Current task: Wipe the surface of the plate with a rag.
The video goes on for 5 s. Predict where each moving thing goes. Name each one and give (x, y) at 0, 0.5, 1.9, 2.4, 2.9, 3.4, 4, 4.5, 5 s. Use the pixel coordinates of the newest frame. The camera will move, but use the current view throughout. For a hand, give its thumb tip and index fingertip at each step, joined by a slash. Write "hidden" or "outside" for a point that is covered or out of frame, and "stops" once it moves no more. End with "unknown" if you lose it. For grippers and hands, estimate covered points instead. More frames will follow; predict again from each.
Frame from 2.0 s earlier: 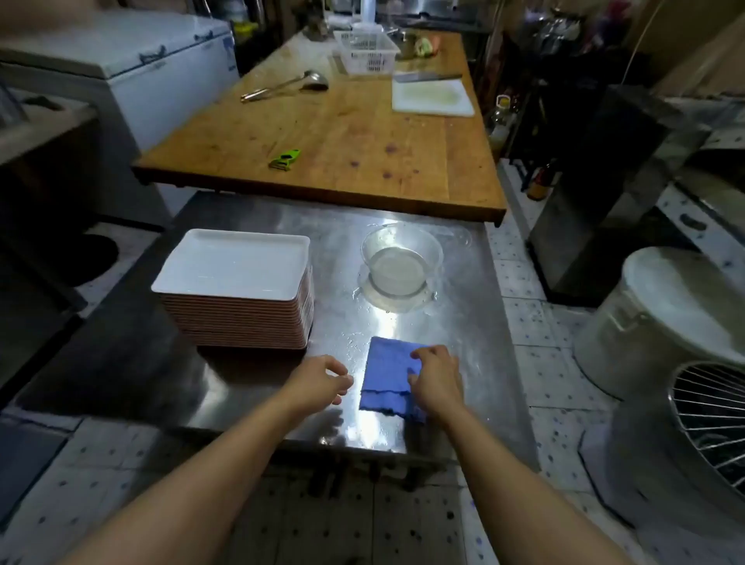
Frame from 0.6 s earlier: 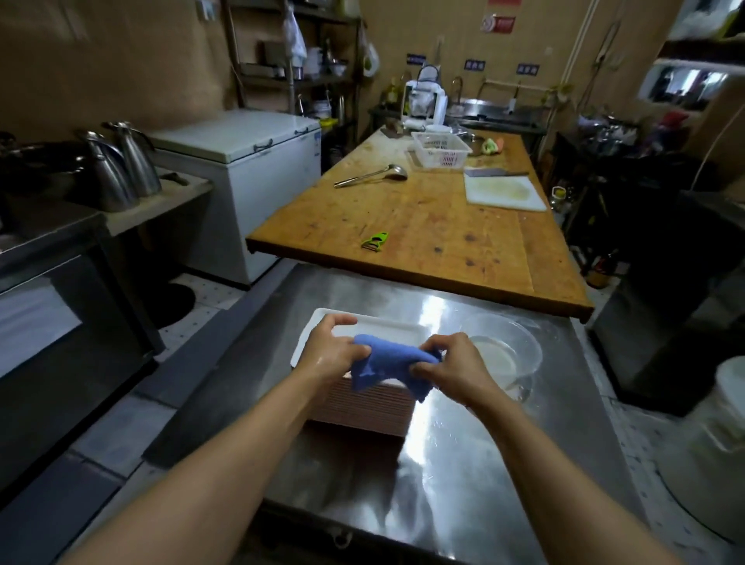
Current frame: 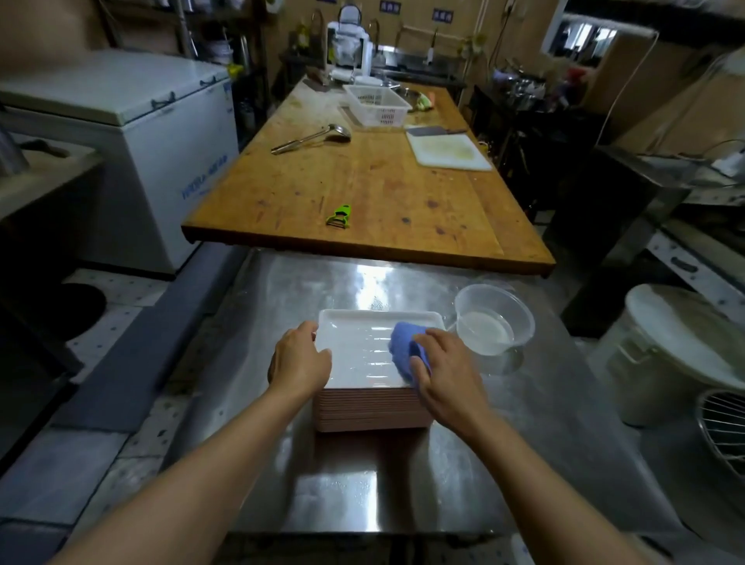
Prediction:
blue rag: (407, 348) (397, 327) (423, 336) (335, 337) (358, 382) (443, 359) (493, 362) (500, 331) (493, 229)
red and white rectangular plate: (380, 348) (383, 350) (377, 351) (390, 349) (385, 347) (380, 349) (384, 347) (411, 317) (432, 301)
left hand: (322, 347)/(316, 324) (311, 361)/(320, 340) (322, 364)/(320, 346) (316, 367)/(317, 344) (310, 369)/(318, 344) (317, 362)/(317, 335) (412, 378)/(404, 378) (420, 307)/(416, 310) (403, 262)/(414, 271)
right hand: (414, 358)/(414, 339) (396, 348)/(391, 322) (426, 346)/(425, 326) (334, 332)/(330, 320) (364, 383)/(343, 371) (458, 362)/(443, 353) (510, 361)/(489, 345) (520, 328)/(502, 306) (505, 231)/(505, 194)

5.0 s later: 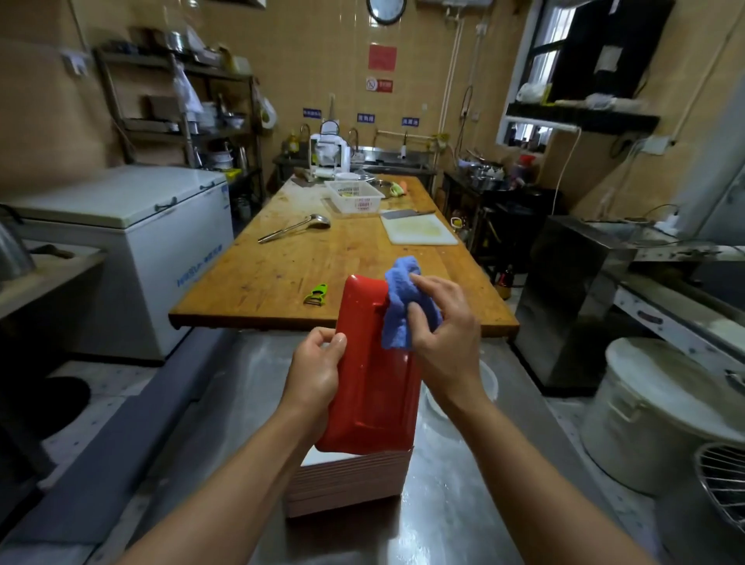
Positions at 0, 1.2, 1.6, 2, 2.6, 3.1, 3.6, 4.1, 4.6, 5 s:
blue rag: (404, 303) (456, 362) (508, 375) (506, 352) (500, 380) (409, 354) (462, 357) (487, 382) (526, 422) (577, 464)
red and white rectangular plate: (372, 367) (420, 371) (453, 356) (460, 371) (438, 368) (446, 377) (436, 384) (430, 373) (448, 367) (530, 420)
left hand: (341, 334)/(348, 342) (377, 340)/(381, 346) (393, 320)/(413, 327) (380, 321)/(409, 337) (367, 336)/(389, 341) (370, 343)/(404, 347) (368, 352)/(390, 359) (361, 353)/(378, 353) (400, 346)/(408, 348) (520, 450)/(532, 436)
right hand: (414, 304)/(410, 275) (453, 372)/(447, 357) (495, 363)/(498, 335) (497, 346)/(488, 321) (494, 401)/(488, 359) (394, 380)/(387, 340) (461, 361)/(458, 336) (476, 398)/(484, 359) (531, 421)/(520, 413) (580, 405)/(561, 449)

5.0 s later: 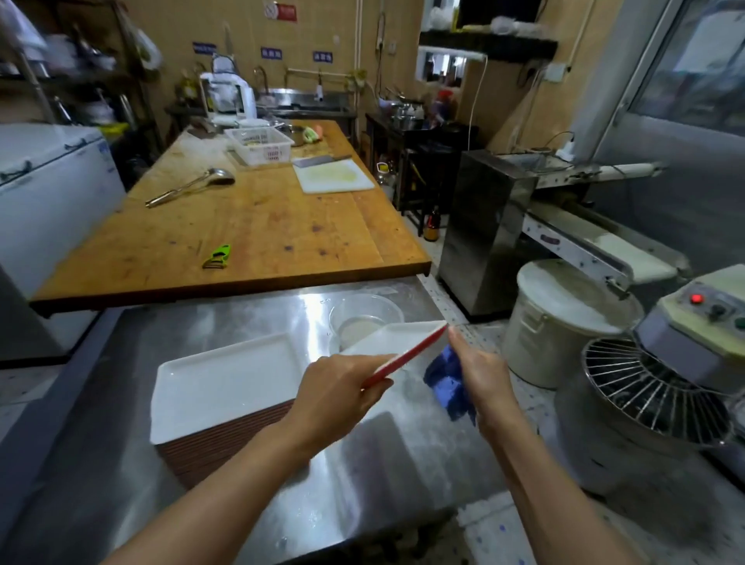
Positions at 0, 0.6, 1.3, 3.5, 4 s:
blue rag: (449, 380) (481, 440) (489, 432) (271, 370) (184, 381)
red and white rectangular plate: (393, 348) (406, 402) (417, 439) (400, 419) (400, 419)
red and white rectangular plate: (227, 386) (227, 386) (227, 386) (231, 386) (243, 381)
left hand: (388, 379)/(399, 363) (434, 470)/(432, 425) (346, 429)/(345, 424) (151, 433)/(169, 409) (154, 432)/(168, 406)
right hand: (449, 326)/(438, 369) (471, 415)/(473, 423) (472, 418)/(478, 421) (275, 366)/(276, 354) (188, 370)/(182, 367)

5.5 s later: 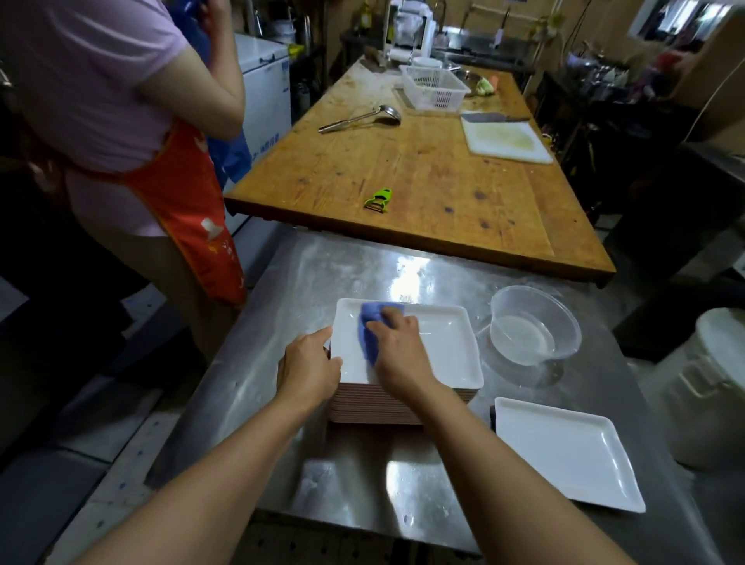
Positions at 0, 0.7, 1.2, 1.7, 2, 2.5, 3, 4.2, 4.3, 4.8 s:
blue rag: (375, 327) (460, 373) (515, 373) (541, 340) (548, 259) (484, 161) (535, 203) (550, 262) (545, 270) (443, 282)
red and white rectangular plate: (405, 344) (402, 345) (407, 345) (447, 329) (463, 296) (475, 307) (468, 281) (452, 270) (449, 268) (487, 284)
left hand: (336, 353)/(339, 325) (336, 353)/(328, 330) (404, 375)/(406, 378) (429, 326)/(422, 324) (428, 274)/(435, 291) (422, 258)/(443, 276) (408, 251)/(427, 263) (376, 215)/(395, 221) (371, 219)/(390, 224) (400, 237)/(454, 250)
right hand: (376, 347)/(370, 321) (479, 384)/(463, 387) (540, 382)/(514, 368) (563, 339)/(549, 318) (560, 260)/(565, 225) (468, 180)/(466, 142) (554, 187)/(548, 164) (550, 267)/(542, 234) (550, 281)/(539, 239) (435, 303)/(437, 253)

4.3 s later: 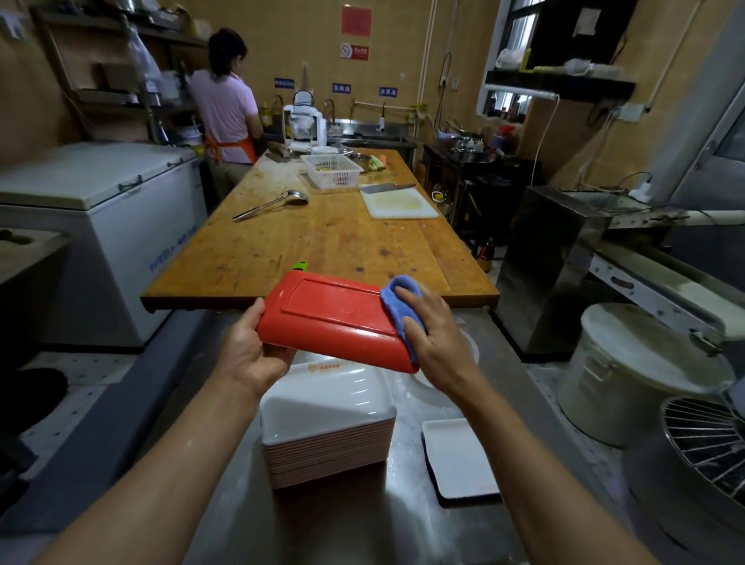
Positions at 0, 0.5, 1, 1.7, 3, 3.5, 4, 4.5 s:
blue rag: (402, 308) (330, 332) (352, 314) (429, 364) (517, 500) (481, 507) (474, 482) (357, 403)
red and white rectangular plate: (340, 320) (367, 327) (333, 337) (336, 362) (494, 445) (481, 451) stops
left hand: (270, 296)/(287, 296) (293, 305)/(336, 306) (268, 312)/(296, 312) (273, 339)/(288, 337) (446, 440)/(460, 398) (385, 441)/(393, 397) (347, 436)/(352, 393) (273, 419)/(268, 392)
right hand: (403, 315)/(396, 286) (326, 350)/(323, 311) (348, 312)/(350, 283) (430, 354)/(430, 353) (511, 480)/(517, 479) (483, 482)/(483, 491) (479, 451)/(471, 461) (353, 393)/(376, 370)

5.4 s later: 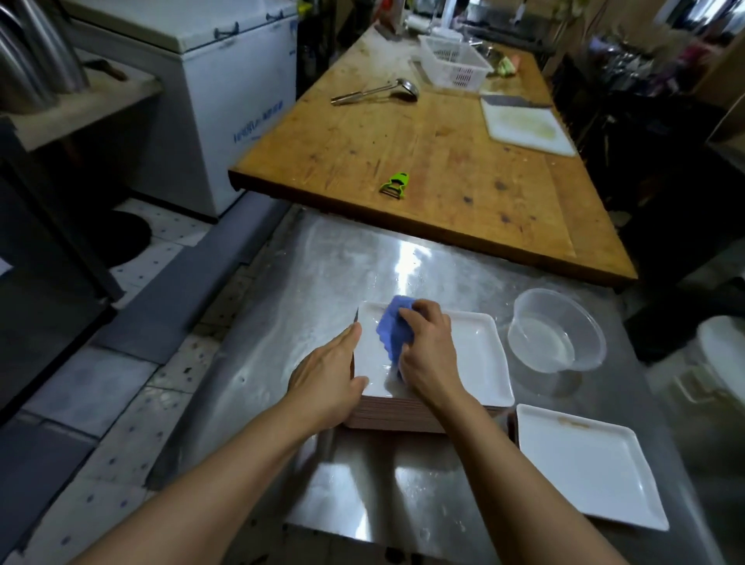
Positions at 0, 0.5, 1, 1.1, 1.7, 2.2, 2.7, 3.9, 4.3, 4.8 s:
blue rag: (396, 327) (384, 363) (382, 381) (396, 384) (379, 377) (405, 342) (471, 359) (537, 381) (556, 395) (589, 306)
red and white rectangular plate: (432, 354) (441, 355) (432, 352) (431, 351) (428, 351) (428, 350) (421, 352) (424, 350) (432, 343) (481, 295)
left hand: (366, 373)/(357, 313) (379, 387)/(362, 320) (376, 400)/(366, 327) (375, 400)/(365, 327) (371, 399)/(364, 329) (374, 404)/(362, 348) (375, 406)/(353, 361) (433, 401)/(428, 380) (428, 381)/(426, 380) (464, 276)/(463, 287)
right hand: (409, 335)/(402, 307) (397, 362)/(375, 347) (389, 395)/(372, 382) (399, 396)/(388, 385) (390, 401)/(365, 380) (402, 375)/(397, 330) (480, 373)/(471, 356) (558, 397)/(541, 382) (585, 424)/(557, 399) (610, 317)/(616, 272)

